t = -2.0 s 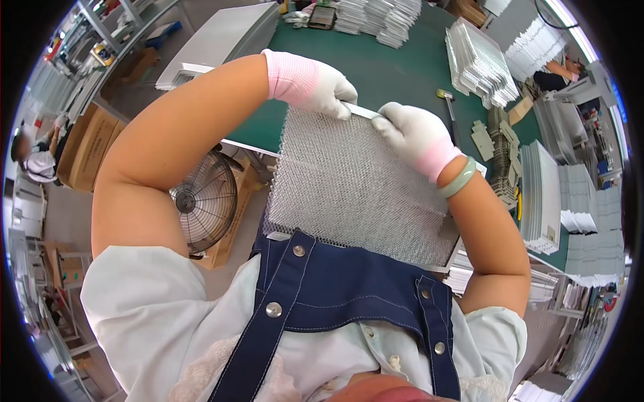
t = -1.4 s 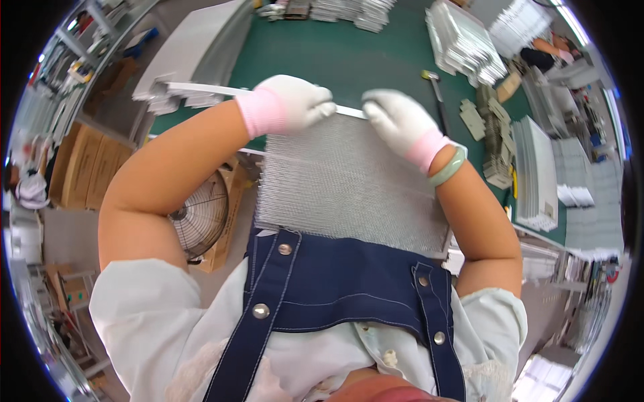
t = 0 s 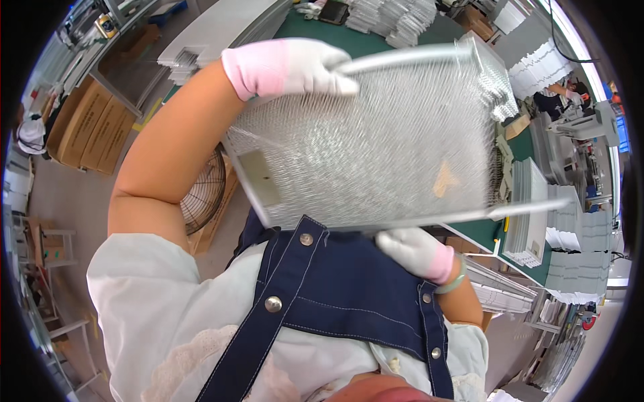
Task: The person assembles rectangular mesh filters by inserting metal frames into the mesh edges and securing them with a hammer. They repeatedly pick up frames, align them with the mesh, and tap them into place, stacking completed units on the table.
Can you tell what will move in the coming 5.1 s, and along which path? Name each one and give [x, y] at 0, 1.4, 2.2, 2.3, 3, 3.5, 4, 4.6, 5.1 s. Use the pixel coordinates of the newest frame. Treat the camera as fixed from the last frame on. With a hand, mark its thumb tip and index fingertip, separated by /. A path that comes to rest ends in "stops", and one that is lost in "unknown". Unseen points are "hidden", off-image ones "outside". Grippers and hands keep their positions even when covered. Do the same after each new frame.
mesh filter with partly fitted metal frame: [367, 146] [342, 195] [349, 201] [349, 199] [345, 200] [347, 200] [348, 186] [355, 181] [355, 185]
left hand: [357, 92]/[344, 78] [371, 140]/[357, 130] [388, 164]/[386, 139] [392, 162]/[384, 133] [368, 134]/[359, 119] [382, 139]/[380, 129] [369, 131]/[354, 131] [402, 138]/[390, 132] [401, 141]/[397, 131]
right hand: [378, 241]/[369, 231] [394, 142]/[414, 140] [401, 150]/[420, 150] [403, 146]/[422, 147] [404, 141]/[422, 147] [403, 144]/[419, 150] [471, 142]/[470, 139] [412, 136]/[417, 142] [424, 145]/[427, 144]

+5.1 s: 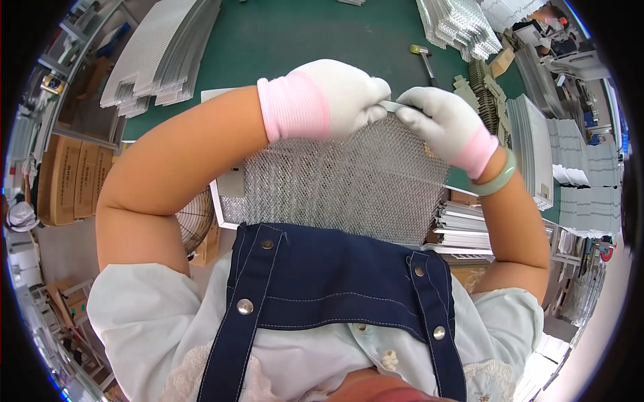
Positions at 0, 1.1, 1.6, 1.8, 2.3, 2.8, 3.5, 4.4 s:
mesh filter with partly fitted metal frame: [332, 175] [327, 182] [329, 184] [330, 185] [326, 166] [322, 169] [311, 180] [327, 170]
orange plastic scraper: [429, 150] [429, 150] [429, 150] [429, 150] [429, 150] [415, 113] [300, 116] [421, 126]
left hand: [374, 114]/[367, 102] [371, 122]/[353, 116] [387, 129]/[371, 121] [390, 130]/[370, 123] [361, 103]/[350, 102] [345, 111]/[345, 112] [346, 115]/[346, 116] [337, 110]/[337, 111]
right hand: [402, 112]/[406, 109] [404, 125]/[406, 121] [417, 130]/[424, 126] [414, 136]/[423, 135] [437, 141]/[452, 151] [420, 142]/[429, 139] [310, 150]/[313, 141] [423, 142]/[429, 123]

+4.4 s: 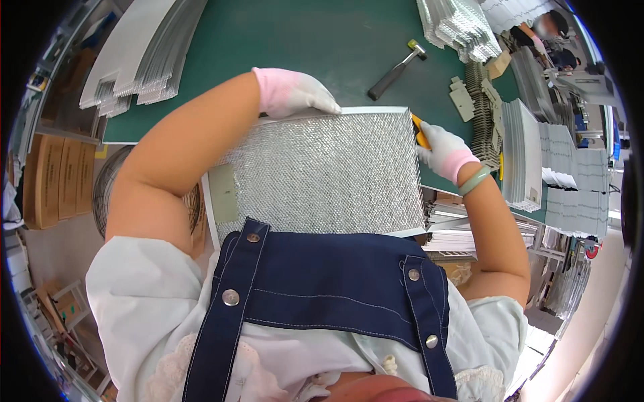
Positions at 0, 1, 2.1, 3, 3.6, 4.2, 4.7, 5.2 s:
mesh filter with partly fitted metal frame: [320, 175] [458, 26] [384, 242] [361, 255] [357, 259] stops
orange plastic scraper: [419, 132] [416, 133] [416, 133] [416, 133] [416, 133] [416, 133] [414, 135] [355, 136]
left hand: [333, 113]/[331, 112] outside [322, 182]/[337, 170] [309, 167]/[320, 143] [312, 224]/[329, 203] [309, 244]/[318, 236] [309, 248]/[310, 237] [313, 241]/[322, 238]
right hand: [417, 144]/[423, 125] [553, 107]/[562, 74] [395, 192]/[393, 173] [391, 199]/[387, 187] [390, 200]/[387, 188] [401, 176]/[415, 147] [398, 168]/[402, 140] [372, 132]/[361, 117]

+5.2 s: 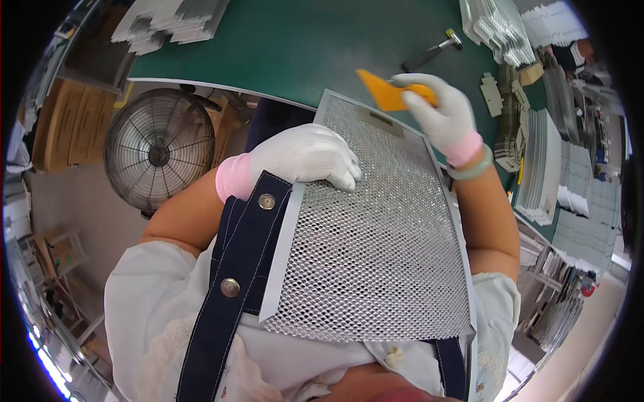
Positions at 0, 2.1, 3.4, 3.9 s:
mesh filter with partly fitted metal frame: [372, 221] [490, 100] [467, 40] [483, 47]
orange plastic scraper: [390, 93] hidden [468, 124] [468, 124]
left hand: [331, 188]/[340, 189] [411, 92]/[413, 79] outside outside
right hand: [407, 95]/[398, 80] [480, 122]/[493, 109] [554, 54]/[554, 59] unknown

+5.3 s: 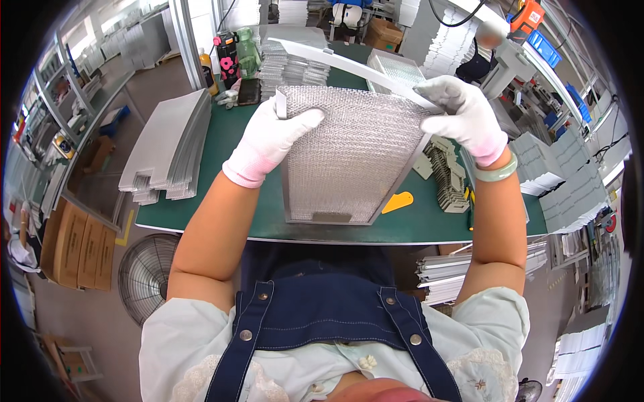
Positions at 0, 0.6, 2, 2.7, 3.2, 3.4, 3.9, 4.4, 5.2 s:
mesh filter with partly fitted metal frame: [347, 153] [342, 150] [372, 211] [369, 213] [375, 213] [373, 207] [268, 182] [270, 197] [271, 195]
left hand: [319, 116]/[324, 100] [321, 110]/[327, 94] [354, 151]/[357, 140] [352, 152]/[354, 139] [348, 126]/[324, 90] [338, 121]/[324, 92] [235, 127]/[230, 130] [238, 143]/[230, 141] [239, 141]/[232, 140]
right hand: [423, 117]/[415, 89] [404, 108]/[398, 89] [395, 152]/[405, 149] [390, 150]/[403, 153] [394, 148]/[407, 153] [391, 145]/[402, 146] [506, 142]/[491, 138] [516, 133]/[510, 128] [512, 159]/[513, 152]

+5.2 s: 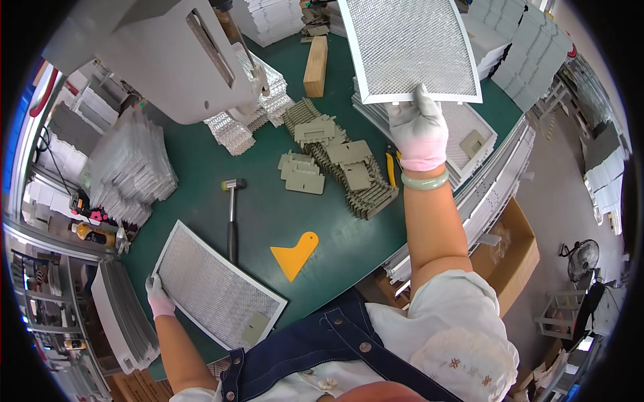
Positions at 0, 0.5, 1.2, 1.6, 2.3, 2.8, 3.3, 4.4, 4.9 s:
fully framed mesh filter: [411, 45] [428, 52] [438, 83] [516, 94] [394, 28] [385, 24] [393, 15] stops
right hand: [423, 89]/[419, 73] [440, 106]/[437, 86] [457, 146]/[455, 136] [528, 145]/[522, 130] [397, 40]/[392, 36] [399, 32]/[397, 35] [425, 66]/[421, 52] [450, 230]/[470, 229] [448, 232]/[468, 229]

